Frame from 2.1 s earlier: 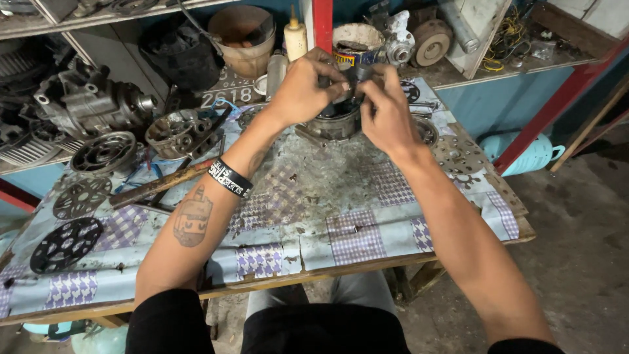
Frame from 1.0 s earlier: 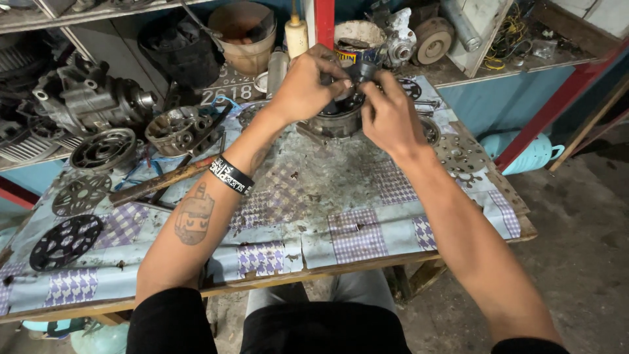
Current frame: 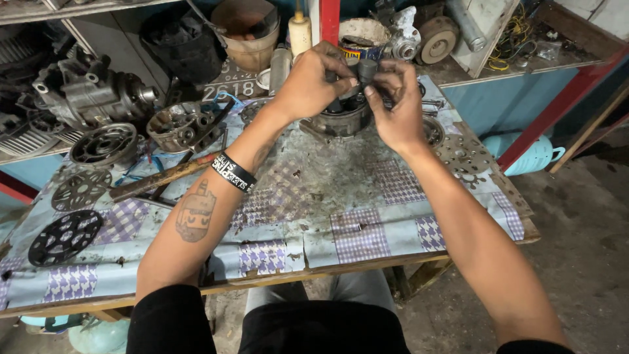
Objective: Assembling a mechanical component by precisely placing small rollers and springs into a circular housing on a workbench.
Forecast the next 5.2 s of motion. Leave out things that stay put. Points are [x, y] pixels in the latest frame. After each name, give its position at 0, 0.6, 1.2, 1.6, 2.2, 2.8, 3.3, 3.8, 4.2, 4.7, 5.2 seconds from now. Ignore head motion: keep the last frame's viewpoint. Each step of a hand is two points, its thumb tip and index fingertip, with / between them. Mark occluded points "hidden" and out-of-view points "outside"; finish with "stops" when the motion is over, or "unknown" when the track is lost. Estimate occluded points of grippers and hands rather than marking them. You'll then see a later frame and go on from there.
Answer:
right hand: [364, 88]/[383, 65] [368, 83]/[390, 71] [367, 82]/[379, 77] [363, 86]/[379, 76] [366, 87]/[382, 74] [370, 87]/[386, 71] [369, 85]/[387, 69] [373, 86]/[382, 84] [377, 95]/[369, 86] [381, 99]/[371, 91] [380, 102]/[370, 84]

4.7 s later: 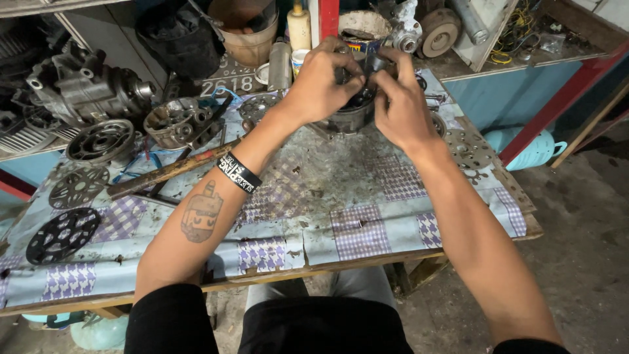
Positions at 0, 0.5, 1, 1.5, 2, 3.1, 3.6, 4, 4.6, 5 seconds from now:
right hand: [382, 93]/[372, 85] [381, 96]/[371, 78] [377, 96]/[377, 83] [373, 86]/[386, 54] [366, 85]/[377, 53] [374, 79]/[391, 63] stops

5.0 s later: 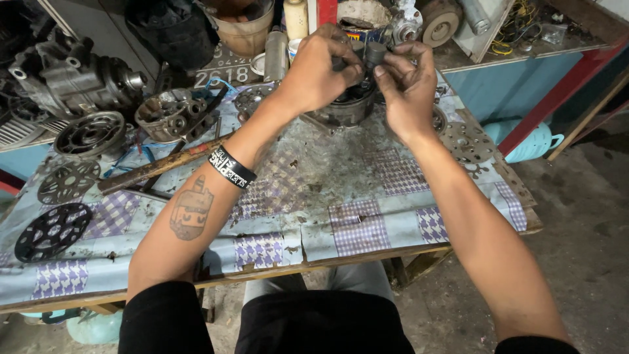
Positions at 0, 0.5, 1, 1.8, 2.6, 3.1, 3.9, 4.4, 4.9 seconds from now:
right hand: [376, 69]/[397, 54] [372, 69]/[396, 52] [373, 67]/[398, 53] [374, 71]/[382, 71] [371, 75]/[367, 69] [372, 72]/[379, 66] [363, 77]/[371, 71] [361, 77]/[375, 69] [360, 80]/[376, 68]

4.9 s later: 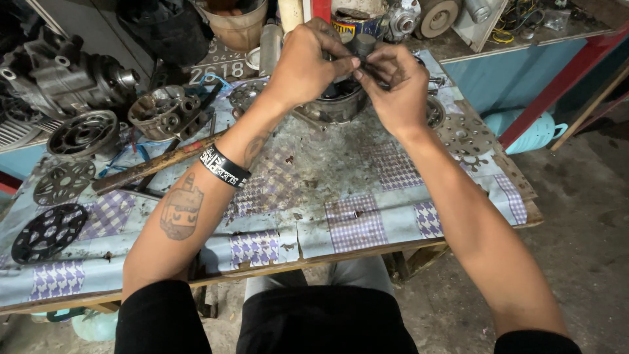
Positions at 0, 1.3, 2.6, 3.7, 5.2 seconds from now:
left hand: [359, 61]/[355, 61] [362, 64]/[358, 62] [348, 65]/[342, 21] [363, 81]/[360, 31] [345, 80]/[348, 17]
right hand: [354, 73]/[370, 60] [360, 76]/[378, 39] [368, 75]/[362, 58] [365, 89]/[376, 42] [366, 71]/[373, 35]

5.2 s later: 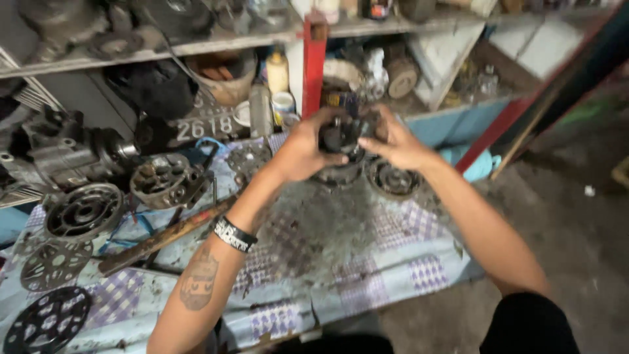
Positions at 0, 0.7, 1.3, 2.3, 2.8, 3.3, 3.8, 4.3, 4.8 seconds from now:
left hand: [349, 159]/[350, 110] [350, 159]/[352, 109] [355, 161]/[353, 111] [349, 166]/[355, 111] [347, 165]/[355, 110] [350, 166]/[355, 110] [352, 167]/[354, 112] [353, 165]/[355, 113] [358, 149]/[358, 109]
right hand: [359, 143]/[363, 113] [356, 147]/[351, 137] [358, 144]/[352, 129] [357, 141]/[354, 134] [359, 149]/[352, 142] [362, 153]/[355, 138] [367, 145]/[359, 137] [369, 152]/[358, 138] [368, 144]/[359, 139]

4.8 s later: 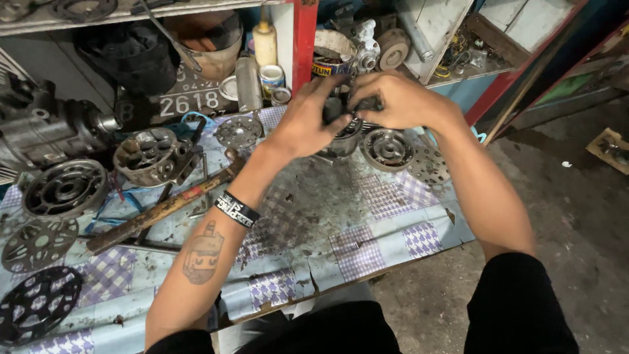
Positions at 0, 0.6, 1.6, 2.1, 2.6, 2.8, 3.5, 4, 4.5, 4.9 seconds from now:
left hand: [347, 123]/[347, 81] [345, 126]/[345, 104] [337, 119]/[335, 112] [342, 121]/[338, 116] [339, 118]/[337, 109] [340, 118]/[337, 111] [336, 110]/[332, 107] [338, 109]/[336, 98] [337, 111]/[337, 109] [344, 114]/[340, 115]
right hand: [358, 117]/[349, 113] [352, 123]/[346, 100] [349, 129]/[348, 96] [352, 128]/[353, 101] [355, 119]/[349, 113] [358, 123]/[348, 114] [349, 113]/[360, 93] [353, 111]/[365, 105] [350, 112]/[363, 93] [351, 113]/[347, 102]

